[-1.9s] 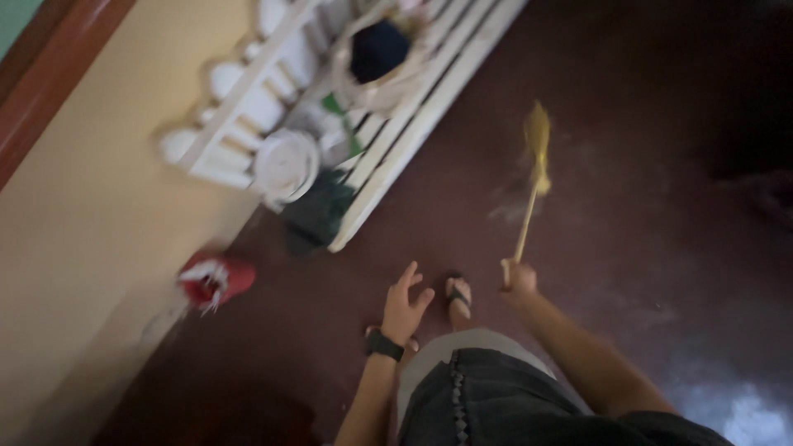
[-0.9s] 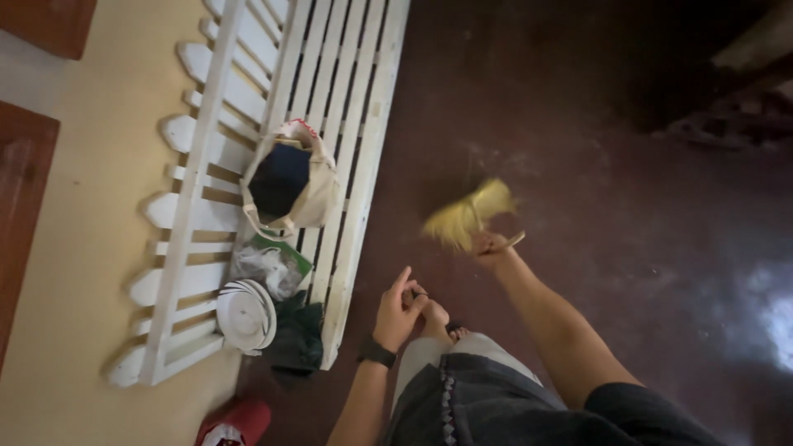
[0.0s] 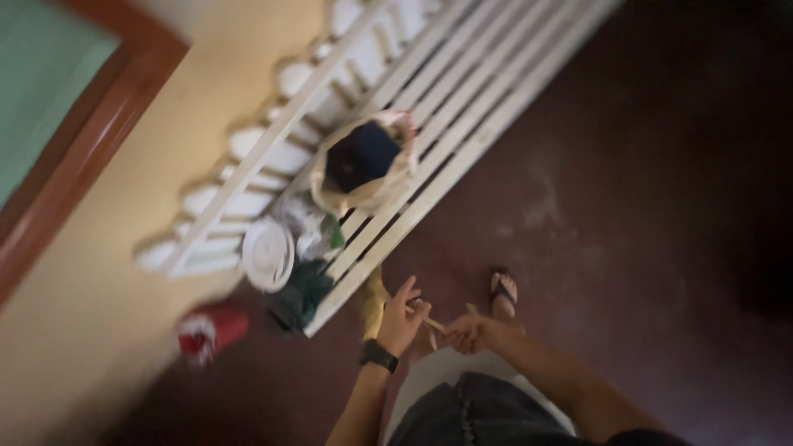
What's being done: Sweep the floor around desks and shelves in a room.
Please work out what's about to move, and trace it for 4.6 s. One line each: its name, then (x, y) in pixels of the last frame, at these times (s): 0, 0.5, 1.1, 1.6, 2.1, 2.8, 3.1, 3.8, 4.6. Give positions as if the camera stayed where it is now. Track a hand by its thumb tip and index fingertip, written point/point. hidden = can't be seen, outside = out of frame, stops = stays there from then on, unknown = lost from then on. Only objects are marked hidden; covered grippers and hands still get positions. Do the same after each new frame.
yellow grass broom: (387, 305) (459, 252) (426, 297) (465, 187) (538, 128) (461, 279) (478, 219) (597, 205) (630, 195)
left hand: (428, 303)/(411, 274) (490, 307)/(468, 283) (485, 307)/(466, 289) (481, 266)/(465, 250) (500, 270)/(484, 252) (569, 286)/(540, 261) (558, 305)/(524, 283) (603, 341)/(562, 311) (645, 294)/(606, 270)
right hand: (439, 331)/(447, 337) (517, 304)/(515, 304) (515, 274)/(519, 275) (509, 216)/(513, 216) (553, 203)/(553, 200) (558, 299)/(544, 288) (540, 241)/(521, 234) (668, 284)/(661, 279) (682, 216)/(681, 217)

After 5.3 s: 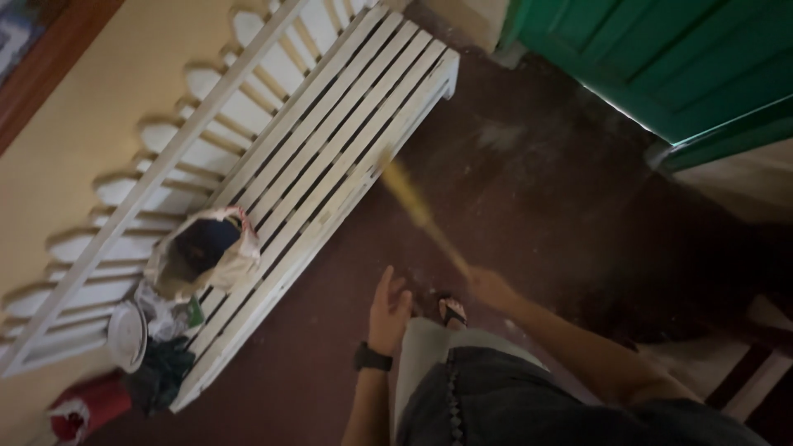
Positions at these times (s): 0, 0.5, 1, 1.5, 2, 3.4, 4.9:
yellow grass broom: (425, 221) (390, 214) (541, 102) (460, 84) (625, 62) (485, 16) (696, 97)
left hand: (408, 292)/(390, 267) (382, 212)/(369, 189) (380, 142)/(371, 124) (415, 96)/(407, 79) (474, 59)/(462, 43) outside outside
right hand: (468, 286)/(467, 286) (422, 223)/(421, 223) (522, 136)/(531, 133) (499, 133)/(497, 140) (583, 86)/(589, 84) (500, 35)/(501, 42) (663, 150)/(669, 147)

